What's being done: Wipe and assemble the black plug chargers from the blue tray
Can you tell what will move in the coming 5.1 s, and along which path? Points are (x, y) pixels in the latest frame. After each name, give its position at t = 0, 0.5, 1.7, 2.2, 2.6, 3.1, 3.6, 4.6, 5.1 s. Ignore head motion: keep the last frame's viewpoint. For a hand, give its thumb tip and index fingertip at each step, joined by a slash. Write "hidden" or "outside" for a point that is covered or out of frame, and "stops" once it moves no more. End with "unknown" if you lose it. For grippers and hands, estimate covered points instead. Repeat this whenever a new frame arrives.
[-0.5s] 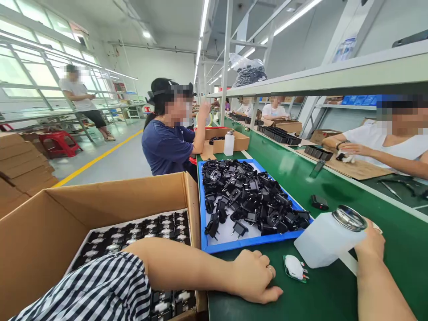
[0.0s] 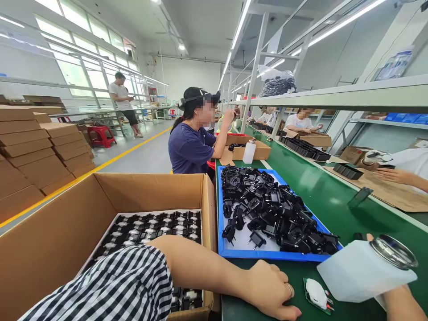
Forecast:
white plastic bottle with metal cap: (361, 270) (361, 270) (361, 270) (361, 270) (360, 263) outside outside outside outside
white wiping cloth: outside outside outside outside outside outside (297, 316) outside outside
left hand: (299, 320)/(282, 293) (296, 313)/(279, 293) (260, 305)/(266, 287) (283, 320)/(287, 303) outside outside (307, 303)/(314, 302) (306, 320)/(313, 319) (304, 313)/(315, 318)

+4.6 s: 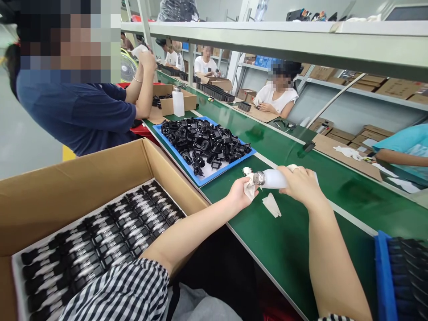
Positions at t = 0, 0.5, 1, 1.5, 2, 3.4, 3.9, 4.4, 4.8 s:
white plastic bottle with metal cap: (273, 179) (275, 177) (284, 169) (283, 169) (275, 183) hidden hidden (283, 167) (283, 167)
white wiping cloth: (249, 187) (249, 186) (249, 182) (262, 192) (255, 190) hidden hidden (267, 186) (240, 182)
left hand: (251, 179)/(253, 176) (250, 177)/(254, 175) (247, 171)/(260, 172) (263, 191)/(265, 182) (257, 180)/(260, 178) unknown
right hand: (282, 188)/(277, 171) (279, 189)/(277, 170) (273, 171)/(281, 162) (274, 175)/(283, 163) (289, 193)/(277, 174) unknown

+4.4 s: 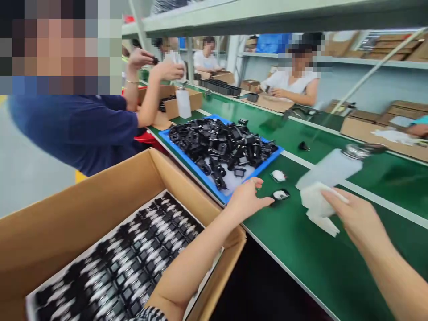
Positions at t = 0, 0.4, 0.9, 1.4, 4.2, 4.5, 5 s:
white wiping cloth: (318, 199) (283, 196) (327, 210) (327, 223) (380, 251) stops
black charger housing with white insert: (281, 194) (274, 198) (287, 201) (283, 204) stops
black charger housing with white insert: hidden hidden hidden hidden (342, 190) (279, 183) (268, 192)
black two-pin plug cover: hidden hidden hidden hidden (385, 226) (330, 239) (291, 238)
black two-pin plug cover: hidden hidden hidden hidden (405, 227) (340, 232) (315, 220)
left hand: (275, 198)/(264, 181) (282, 205)/(273, 203) (279, 211)/(272, 198) (228, 184)/(228, 180) (338, 205)/(323, 179) (289, 196)/(282, 180) (265, 198)/(261, 184)
right hand: (323, 190)/(318, 188) (285, 198)/(274, 191) (319, 196)/(307, 195) (306, 205)/(297, 186) (367, 238)/(346, 215) (324, 246)/(311, 236) (305, 227)/(298, 218)

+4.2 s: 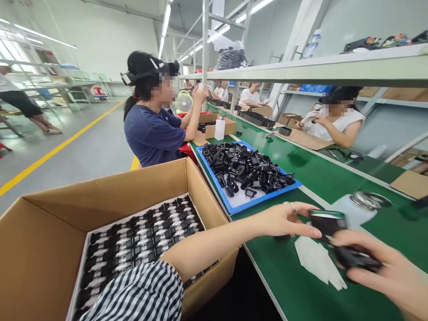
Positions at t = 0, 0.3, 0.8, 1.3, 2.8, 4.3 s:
black charger housing with white insert: (282, 230) (282, 230) (282, 230) (284, 228) (282, 232) (290, 235)
black charger housing with white insert: (328, 223) (280, 207) (270, 214) (272, 212) (272, 212) hidden
black two-pin plug cover: (354, 259) (310, 264) (279, 260) stops
black two-pin plug cover: (366, 260) (319, 260) (306, 249) (332, 235) (292, 232) (295, 232)
left hand: (314, 229)/(314, 210) (284, 219)/(282, 204) (265, 216)/(265, 205) (285, 233)/(285, 222) (286, 240)/(286, 228) (289, 242)/(283, 229)
right hand: (331, 261)/(323, 242) (301, 266)/(294, 256) (294, 251)/(291, 244) (341, 221)/(321, 219) (292, 238)/(288, 228) (292, 239)/(289, 234)

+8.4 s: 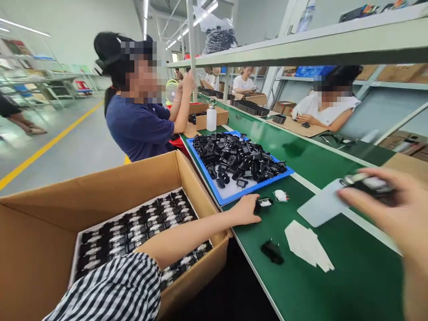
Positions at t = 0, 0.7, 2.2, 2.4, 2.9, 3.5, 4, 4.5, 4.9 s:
black charger housing with white insert: (263, 203) (263, 207) (264, 205) (265, 207) (264, 206) (264, 206) (272, 203) (268, 203) (268, 203)
left hand: (261, 220)/(262, 200) (243, 177)/(246, 177) (263, 213)/(256, 206) (265, 212)/(257, 206) (268, 210)/(257, 204) (263, 204)/(255, 200) (265, 197)/(266, 192) (265, 206)/(267, 195) (267, 208)/(266, 198)

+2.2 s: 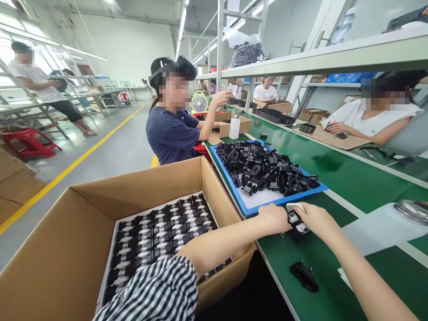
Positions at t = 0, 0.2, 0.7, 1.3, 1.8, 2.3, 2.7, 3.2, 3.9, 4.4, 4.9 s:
black charger housing with white insert: (293, 218) (294, 222) (292, 220) (293, 219) (303, 217) (297, 217) (296, 218) (298, 217) (300, 218) (299, 218) (293, 216)
black two-pin plug cover: hidden hidden hidden hidden (311, 216) (302, 215) (300, 214) (302, 214) (303, 214) (301, 214) (296, 212)
left hand: (292, 227)/(282, 218) (293, 226)/(284, 219) (297, 225)/(283, 217) (293, 218)/(283, 212) (295, 211)/(296, 205) (294, 220)/(295, 208) (296, 222)/(294, 211) (296, 225)/(292, 214) (294, 223)/(290, 215) (294, 225)/(289, 212) (291, 224)/(290, 212)
right hand: (296, 206)/(293, 208) (294, 208)/(288, 206) (292, 214)/(281, 208) (337, 239)/(334, 224) (308, 216)/(301, 209) (300, 217)/(294, 209) (298, 219)/(294, 213) (298, 218)/(297, 219) (298, 219)/(294, 214) stops

